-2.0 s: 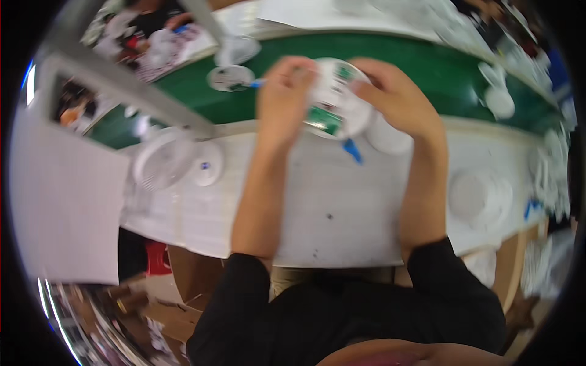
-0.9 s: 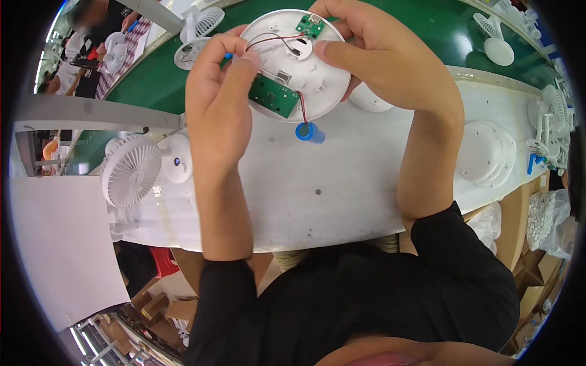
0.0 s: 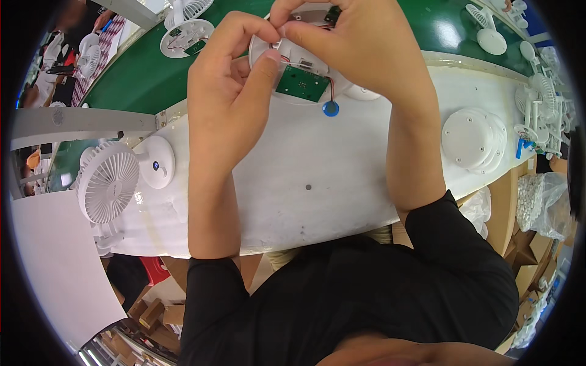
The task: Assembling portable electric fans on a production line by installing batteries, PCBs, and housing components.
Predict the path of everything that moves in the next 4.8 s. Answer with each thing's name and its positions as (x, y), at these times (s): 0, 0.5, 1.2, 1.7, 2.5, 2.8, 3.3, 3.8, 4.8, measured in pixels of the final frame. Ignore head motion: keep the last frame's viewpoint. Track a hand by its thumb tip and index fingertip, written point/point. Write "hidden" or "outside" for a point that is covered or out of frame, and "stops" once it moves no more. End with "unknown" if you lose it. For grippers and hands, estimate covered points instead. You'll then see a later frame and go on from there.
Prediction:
white portable fan: (302, 55) (259, 11) (319, 9) (317, 6) outside outside (318, 1) (344, 8) (384, 6)
round white base cover: (363, 92) (363, 92) (363, 92) (363, 92) (388, 61) (383, 70) (367, 7) (361, 8) (392, 59)
blue cylindrical battery: (331, 109) (311, 41) outside outside outside outside hidden hidden hidden
left hand: (267, 60)/(272, 40) (232, 27)/(229, 16) (285, 17)/(284, 5) (288, 10)/(281, 6) (274, 3)/outside (278, 7)/outside (305, 25)/outside (327, 22)/outside (392, 81)/outside
right hand: (294, 28)/(285, 24) (328, 24)/(323, 7) (351, 0)/outside (345, 0)/outside (399, 55)/(387, 35) (397, 68)/(370, 41) (376, 7)/outside outside (409, 72)/(426, 5)

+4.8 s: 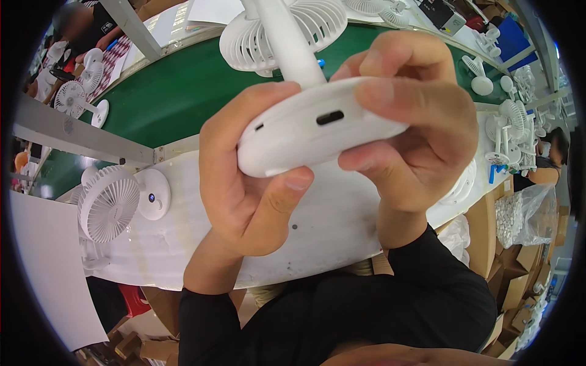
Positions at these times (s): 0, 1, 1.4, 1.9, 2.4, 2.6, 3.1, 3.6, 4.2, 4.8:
white portable fan: (307, 96) (300, 119) (250, 115) (241, 130) (241, 127) (248, 124) (246, 125) (249, 118) (275, 98) (400, 26)
round white base cover: (322, 142) (286, 176) (209, 161) (196, 181) hidden hidden hidden hidden hidden hidden
left hand: (307, 175)/(252, 76) (202, 104)/(258, 98) (98, 145)/(153, 113) (71, 145)/(138, 100) (73, 201)/(177, 152) (68, 191)/(173, 154) (81, 159)/(182, 149) (91, 156)/(197, 129) (111, 168)/(199, 103) (134, 86)/(155, 50)
right hand: (331, 160)/(344, 94) (288, 182)/(309, 141) (242, 159)/(219, 101) (233, 165)/(194, 93) (237, 201)/(186, 111) (237, 200)/(192, 99) (250, 208)/(194, 98) (241, 207)/(200, 64) (269, 230)/(190, 86) (388, 47)/(397, 29)

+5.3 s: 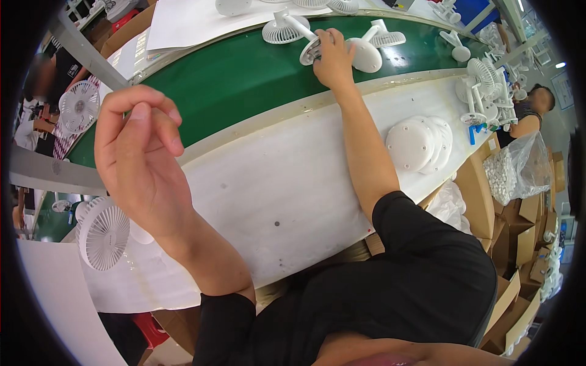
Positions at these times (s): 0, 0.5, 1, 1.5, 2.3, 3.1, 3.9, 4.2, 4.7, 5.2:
white portable fan: (298, 37) (258, 79) (245, 92) (247, 93) (251, 88) (144, 206) (287, 101) (229, 68) (229, 61) (235, 58)
blue cylindrical battery: (254, 98) (252, 124) (233, 152) (235, 138) (229, 120) (203, 216) (354, 112) (290, 63) (268, 2) (240, 25)
left hand: (139, 110)/(156, 88) (246, 98)/(234, 80) (234, 92)/(218, 83) (226, 81)/(224, 81) (236, 80)/(229, 74) (244, 96)/(233, 86) (276, 97)/(278, 79) (217, 73)/(211, 62) (209, 69)/(211, 63) (208, 66)/(211, 50)
right hand: (327, 49)/(325, 31) (275, 50)/(279, 45) (252, 70)/(250, 58) (252, 72)/(249, 62) (247, 60)/(240, 55) (264, 77)/(257, 71) (296, 66)/(281, 53) (299, 47)/(298, 53) (272, 20)/(267, 22) (260, 39)/(253, 31)

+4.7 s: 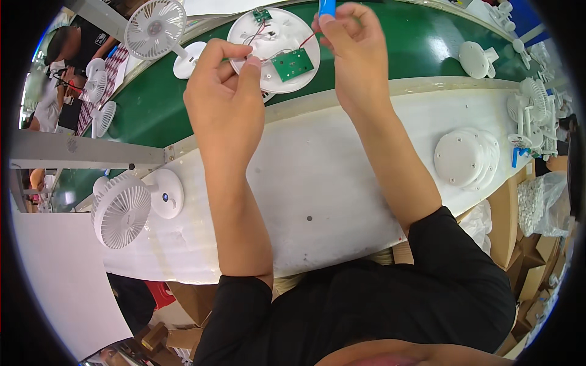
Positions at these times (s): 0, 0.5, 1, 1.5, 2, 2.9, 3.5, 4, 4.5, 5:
white portable fan: (274, 51) (281, 50) (248, 55) (223, 72) (232, 78) (255, 64) (102, 135) (134, 96) (247, 138) (133, 176)
round white base cover: (459, 158) (459, 158) (459, 158) (424, 179) (307, 160) (220, 78) (97, 242) (101, 227) (240, 238) (129, 218)
blue cylindrical battery: (327, 9) (281, 37) (245, 43) (219, 63) (233, 70) hidden hidden hidden hidden hidden
left hand: (247, 64)/(250, 57) (246, 60)/(252, 40) (213, 58)/(210, 51) (182, 76)/(189, 64) (192, 92)/(186, 58) (220, 87)/(216, 50) (114, 235)/(117, 94) (140, 216)/(145, 80) (237, 234)/(217, 128) (70, 169)/(88, 164)
right hand: (329, 14)/(323, 13) (313, 34)/(305, 23) (288, 33)/(277, 24) (433, 153)/(443, 136) (361, 127)/(369, 81) (278, 35)/(289, 5) unknown

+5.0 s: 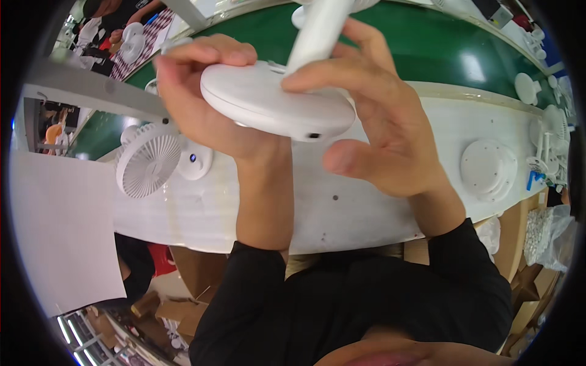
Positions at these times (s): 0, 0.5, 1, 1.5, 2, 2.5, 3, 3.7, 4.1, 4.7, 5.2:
white portable fan: (298, 78) (369, 97) (400, 103) (407, 102) (413, 103) (432, 105) (456, 117) (414, 62) (429, 53) stops
white portable fan: (173, 48) (173, 48) (173, 48) (173, 48) (173, 48) (173, 48) (173, 48) (173, 48) (173, 48) (351, 60) (410, 69)
blue cylindrical battery: hidden hidden hidden hidden hidden hidden hidden (303, 83) (303, 83) (340, 94) (411, 111)
left hand: (164, 66)/(218, 57) (243, 63)/(346, 53) (287, 59)/(372, 81) (328, 69)/(381, 96) (324, 74)/(392, 100) (335, 92)/(414, 98) (398, 82)/(437, 76) (404, 42)/(410, 41) (454, 181)/(473, 167) (471, 176)/(479, 160) (379, 74)/(366, 54)
right hand: (316, 155)/(304, 72) (356, 122)/(317, 52) (379, 137)/(348, 62) (384, 144)/(347, 62) (388, 157)/(351, 59) (400, 175)/(365, 41) (404, 197)/(415, 51) (407, 77)/(398, 54) (387, 77)/(380, 64) (344, 59)/(340, 59) (412, 67)/(400, 49)

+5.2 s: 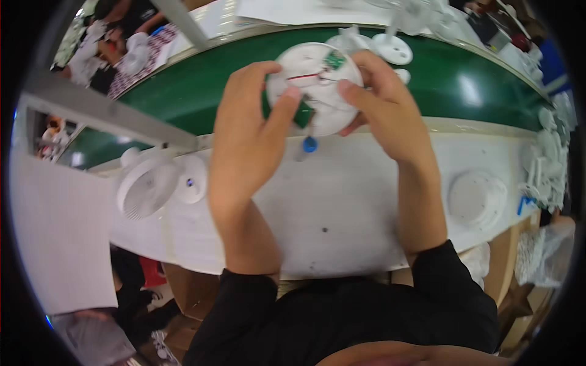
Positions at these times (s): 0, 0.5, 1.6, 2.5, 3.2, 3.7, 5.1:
white portable fan: (315, 89) (281, 56) (139, 61) (224, 137) (242, 124) (229, 138) (245, 97)
blue cylindrical battery: (308, 146) (262, 171) (117, 218) (210, 254) (234, 223) (176, 267) (235, 93)
left hand: (302, 97)/(289, 74) (288, 84)/(283, 71) (231, 51)/(223, 31) (236, 103)/(239, 64) (219, 96)/(225, 84) (222, 111)/(225, 96) (216, 79)/(216, 79)
right hand: (354, 86)/(344, 64) (355, 108)/(343, 77) (272, 40)/(276, 31) (297, 77)/(281, 69) (343, 135)/(338, 107) (311, 173)/(282, 128) (288, 99)/(281, 73)

